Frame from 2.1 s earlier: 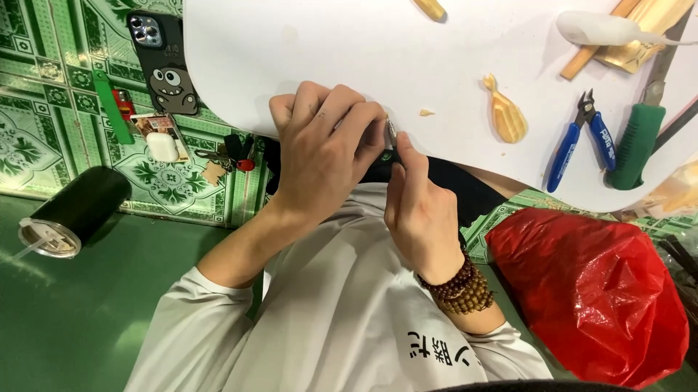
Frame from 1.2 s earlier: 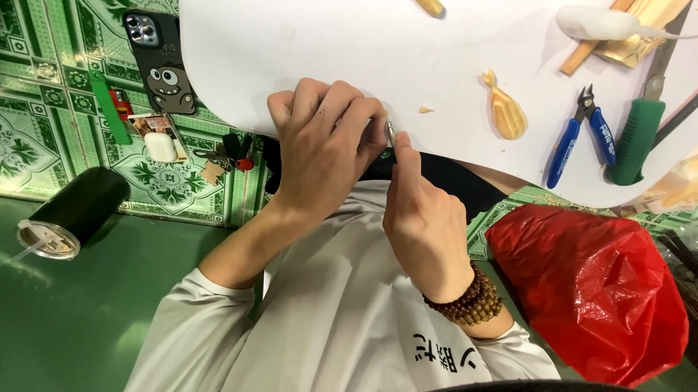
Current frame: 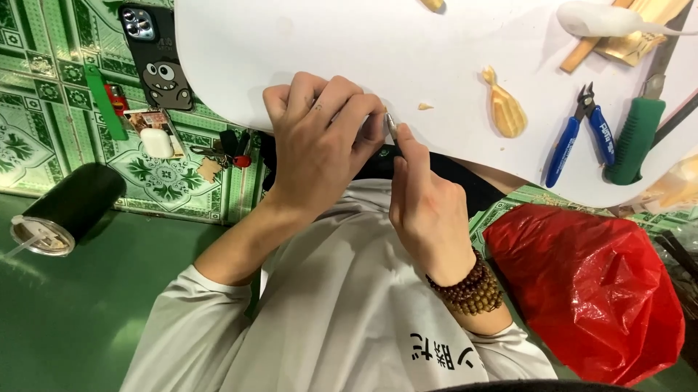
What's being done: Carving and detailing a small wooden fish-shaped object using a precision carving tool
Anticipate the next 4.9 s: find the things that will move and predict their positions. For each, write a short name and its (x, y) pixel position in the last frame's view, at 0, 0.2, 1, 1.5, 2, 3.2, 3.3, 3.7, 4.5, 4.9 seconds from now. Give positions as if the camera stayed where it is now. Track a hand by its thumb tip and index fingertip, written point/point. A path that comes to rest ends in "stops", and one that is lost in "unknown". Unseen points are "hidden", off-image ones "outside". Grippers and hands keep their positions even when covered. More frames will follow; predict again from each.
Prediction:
precision carving knife: (394, 132) (393, 131) (389, 132) (390, 132) (388, 129) (388, 129) (388, 130) (389, 131) (414, 146) (415, 152)
left hand: (372, 100)/(374, 115) (372, 101)/(373, 116) (365, 103)/(371, 120) (368, 103)/(372, 118) (367, 107)/(372, 121) (370, 105)/(373, 116) (375, 103)/(371, 116) (370, 102)/(371, 117) (378, 107)/(374, 116) (390, 127)/(392, 119)
right hand: (401, 168)/(401, 131) (399, 169)/(400, 131) (399, 170)/(399, 129) (401, 174)/(399, 131) (407, 184)/(400, 128) (399, 154)/(392, 150) (400, 157)/(392, 148) (413, 165)/(403, 131) (421, 165)/(420, 148) (422, 167)/(421, 151)

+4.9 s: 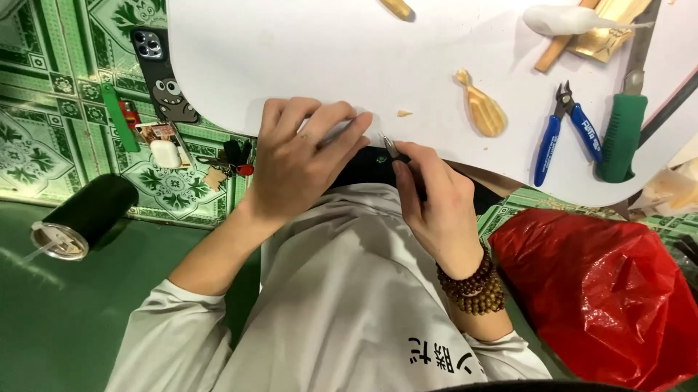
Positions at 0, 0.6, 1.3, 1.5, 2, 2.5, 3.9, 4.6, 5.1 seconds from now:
precision carving knife: (394, 151) (393, 154) (376, 146) (375, 146) (375, 144) stops
left hand: (366, 127)/(367, 119) (361, 133)/(356, 137) (357, 128)/(355, 137) (355, 126)/(355, 138) (355, 124)/(355, 141) (353, 122)/(354, 133) stops
right hand: (401, 165)/(398, 149) (401, 165)/(393, 145) (384, 163)/(374, 136) (382, 163)/(374, 136) (389, 163)/(379, 141) (386, 162)/(375, 140) (381, 164)/(373, 135) (387, 171)/(379, 139) (388, 165)/(381, 137)

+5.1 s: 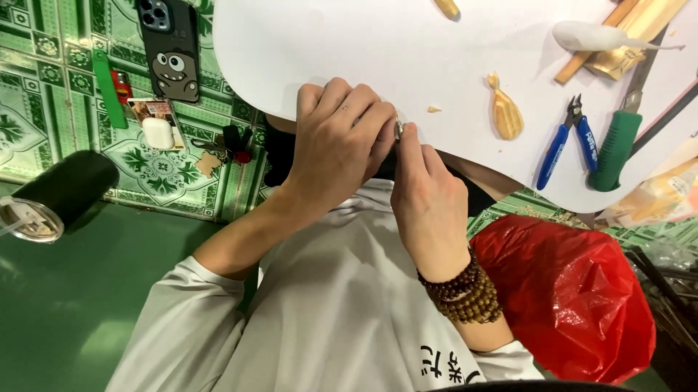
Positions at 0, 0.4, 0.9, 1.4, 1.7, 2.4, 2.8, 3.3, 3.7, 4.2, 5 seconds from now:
right hand: (414, 158)/(410, 130) (417, 162)/(413, 132) (402, 150)/(400, 129) stops

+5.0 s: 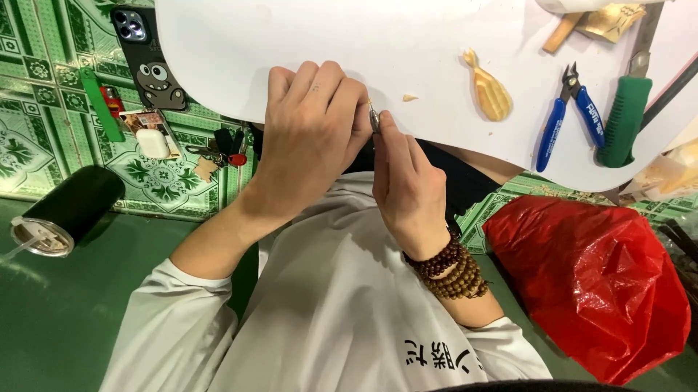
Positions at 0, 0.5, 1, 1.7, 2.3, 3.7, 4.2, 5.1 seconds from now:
precision carving knife: (374, 122) (373, 121) (373, 120) (373, 118) (405, 137) (451, 173) (437, 164) (408, 130)
tiny wood piece: hidden hidden hidden hidden (368, 131) (426, 194) (419, 179) hidden
left hand: (354, 91)/(351, 107) (355, 90)/(350, 106) (351, 91)/(350, 113) (355, 94)/(354, 115) (363, 123)/(364, 136) (418, 200)/(418, 200) (427, 182)/(409, 182) (381, 89)/(374, 105)
right hand: (382, 143)/(384, 116) (382, 142)/(383, 117) (385, 144)/(384, 116) (393, 160)/(390, 117) (404, 152)/(404, 129) (422, 191)/(423, 200) (424, 173)/(418, 178) (412, 129)/(433, 138)

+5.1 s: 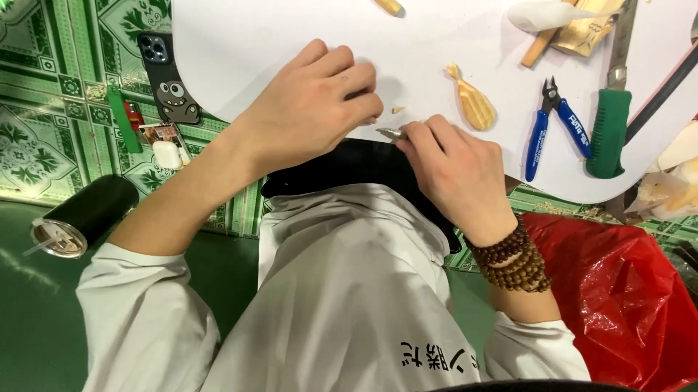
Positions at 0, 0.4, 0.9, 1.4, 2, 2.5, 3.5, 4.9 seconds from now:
precision carving knife: (397, 135) (397, 125) (395, 128) (396, 125) (401, 122) (398, 116) (391, 116) (396, 139)
carved wooden fish: (473, 101) (473, 101) (473, 101) (473, 101) (473, 101) (478, 86) stops
left hand: (369, 95)/(363, 111) (367, 96)/(351, 112) (357, 84)/(360, 100) (345, 85)/(346, 112) (356, 84)/(353, 111) (358, 83)/(358, 110) (364, 88)/(359, 111) (373, 109)/(365, 121)
right hand: (401, 134)/(421, 142) (401, 118)/(415, 125) (405, 131)/(407, 125) (407, 129)/(408, 120) (411, 122)/(413, 113) (428, 108)/(409, 107) (407, 109)/(411, 126) (402, 152)/(403, 134)

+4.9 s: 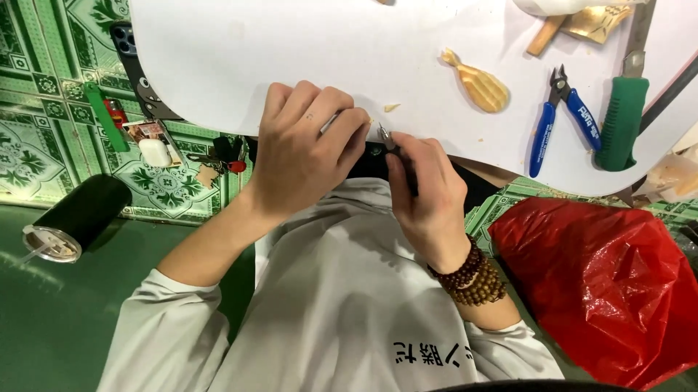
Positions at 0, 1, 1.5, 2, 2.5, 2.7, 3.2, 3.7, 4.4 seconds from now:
precision carving knife: (389, 143) (374, 135) (375, 136) (376, 135) (376, 132) (378, 132) (418, 158) (430, 190) (424, 179)
tiny wood piece: hidden (370, 118) (370, 117) (371, 115) (370, 116) (372, 115) (392, 155) (405, 186) (401, 178)
left hand: (363, 112)/(354, 125) (361, 116)/(357, 127) (364, 119)/(361, 122) (364, 116)/(361, 122) (365, 118)/(360, 122) (366, 118)/(364, 120) (383, 156)/(383, 159) (388, 184)/(398, 191) (409, 187)/(403, 192)
right hand: (396, 157)/(397, 137) (382, 148)/(383, 144) (384, 149)/(380, 142) (383, 149)/(380, 142) (394, 152)/(387, 141) (388, 143)/(387, 144) (403, 166)/(402, 144) (413, 185)/(416, 188) (411, 174)/(418, 186)

